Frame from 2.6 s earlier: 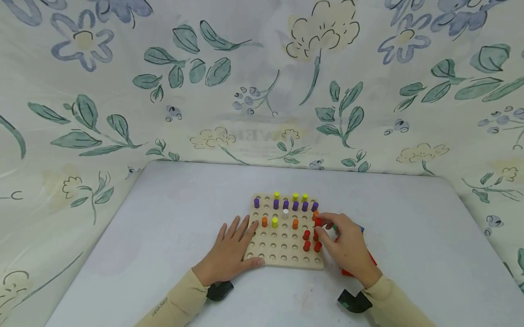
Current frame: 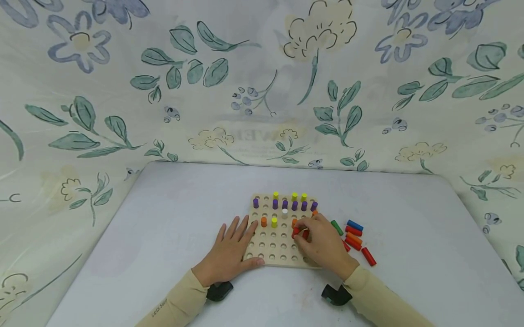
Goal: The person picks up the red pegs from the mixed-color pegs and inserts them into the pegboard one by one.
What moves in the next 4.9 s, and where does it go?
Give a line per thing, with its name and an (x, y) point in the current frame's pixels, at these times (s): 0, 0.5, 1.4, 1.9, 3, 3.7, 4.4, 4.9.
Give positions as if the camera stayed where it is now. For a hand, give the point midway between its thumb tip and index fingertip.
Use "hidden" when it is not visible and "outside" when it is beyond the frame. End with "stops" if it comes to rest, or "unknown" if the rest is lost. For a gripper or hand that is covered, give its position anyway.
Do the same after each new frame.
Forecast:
right hand: (280, 234) (280, 235) (293, 226) (311, 225) (342, 222) (340, 226) (340, 230) (341, 232)

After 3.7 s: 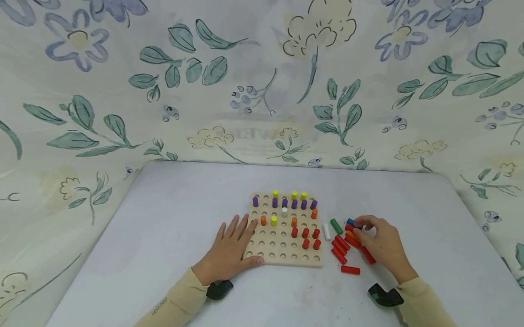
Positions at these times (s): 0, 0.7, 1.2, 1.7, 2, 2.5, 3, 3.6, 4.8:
red wooden peg: (352, 229) (352, 229) (354, 230) (355, 232) (358, 231) (358, 228) (358, 225) (356, 223) (339, 223)
right hand: (340, 225) (339, 228) (341, 231) (339, 234) (339, 230) (340, 226) (341, 223) (338, 223) (323, 224)

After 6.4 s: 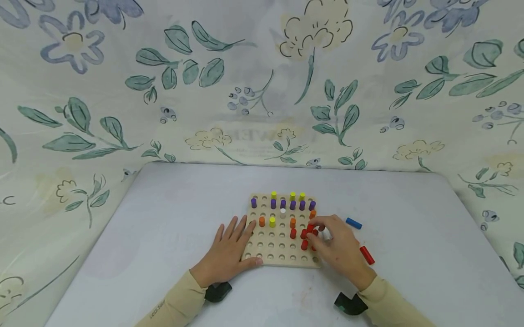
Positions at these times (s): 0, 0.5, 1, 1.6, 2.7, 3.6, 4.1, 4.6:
red wooden peg: (310, 228) (305, 231) (300, 235) (296, 239) (294, 242) stops
right hand: (295, 228) (289, 232) (283, 236) (281, 239) (278, 243) (280, 244) (287, 241) (301, 235)

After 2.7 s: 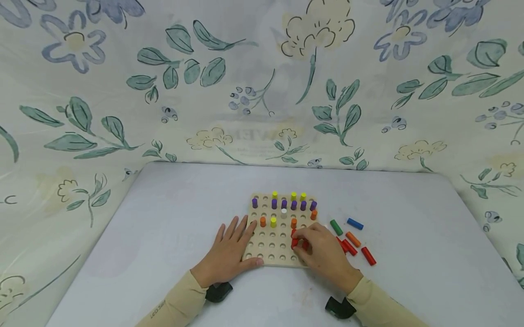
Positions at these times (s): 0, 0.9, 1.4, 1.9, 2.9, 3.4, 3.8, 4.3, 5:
right hand: (279, 243) (281, 244) (288, 241) (302, 235) (333, 234) (345, 238) (351, 244) (350, 250) (348, 250)

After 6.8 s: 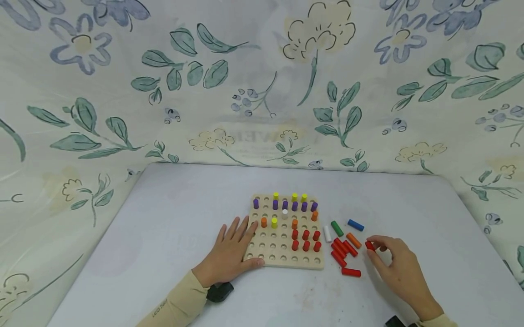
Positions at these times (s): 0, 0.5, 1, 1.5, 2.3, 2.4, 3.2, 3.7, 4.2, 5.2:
red wooden peg: (370, 245) (357, 241) (345, 242) (337, 245) (327, 252) (325, 253) (320, 256) stops
right hand: (351, 244) (340, 240) (329, 241) (320, 245) (310, 251) (309, 252) (304, 255) (302, 258) (312, 255) (334, 242)

